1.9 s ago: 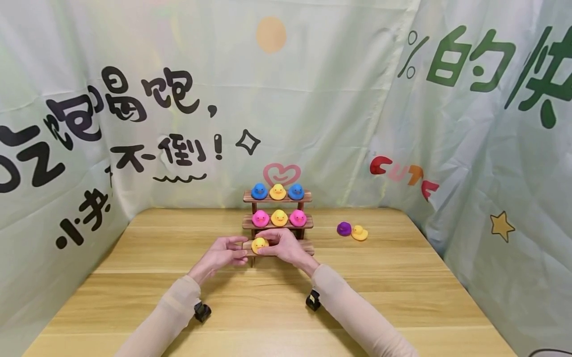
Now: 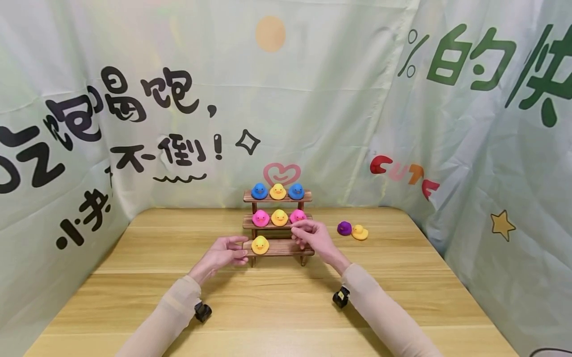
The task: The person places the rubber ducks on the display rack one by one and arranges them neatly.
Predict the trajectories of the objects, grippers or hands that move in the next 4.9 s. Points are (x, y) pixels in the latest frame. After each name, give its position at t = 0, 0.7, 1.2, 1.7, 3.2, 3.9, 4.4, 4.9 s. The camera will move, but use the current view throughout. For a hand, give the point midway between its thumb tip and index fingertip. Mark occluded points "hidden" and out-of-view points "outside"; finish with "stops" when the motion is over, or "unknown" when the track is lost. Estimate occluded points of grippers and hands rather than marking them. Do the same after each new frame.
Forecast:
purple rubber duck: (344, 229) (344, 229) (344, 229) (344, 229) (336, 236) (327, 234) (319, 241) (313, 244)
right hand: (297, 229) (326, 216) (338, 219) (345, 221) (337, 234) (330, 230) (322, 237) (314, 242)

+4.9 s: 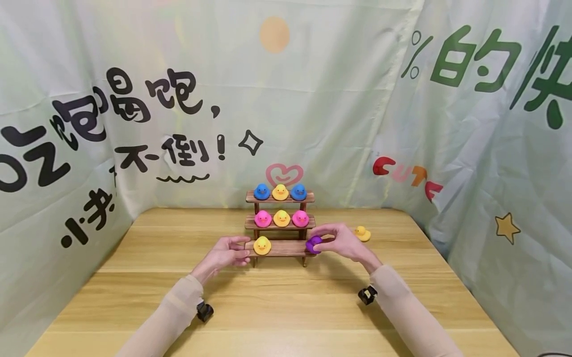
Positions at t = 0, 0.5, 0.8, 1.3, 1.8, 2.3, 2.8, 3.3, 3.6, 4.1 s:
purple rubber duck: (315, 245) (298, 247) (292, 247) (284, 245) stops
right hand: (316, 243) (299, 248) (292, 248) (285, 247) (282, 247) (281, 246) (282, 246) (290, 241) (298, 242) (317, 237)

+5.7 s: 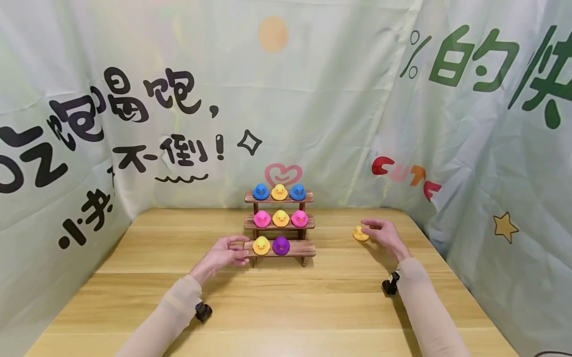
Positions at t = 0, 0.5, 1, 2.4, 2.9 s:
yellow rubber duck: (361, 234) (361, 234) (359, 235) (328, 227) (321, 230)
right hand: (367, 225) (361, 229) (360, 232) (331, 224) (327, 228)

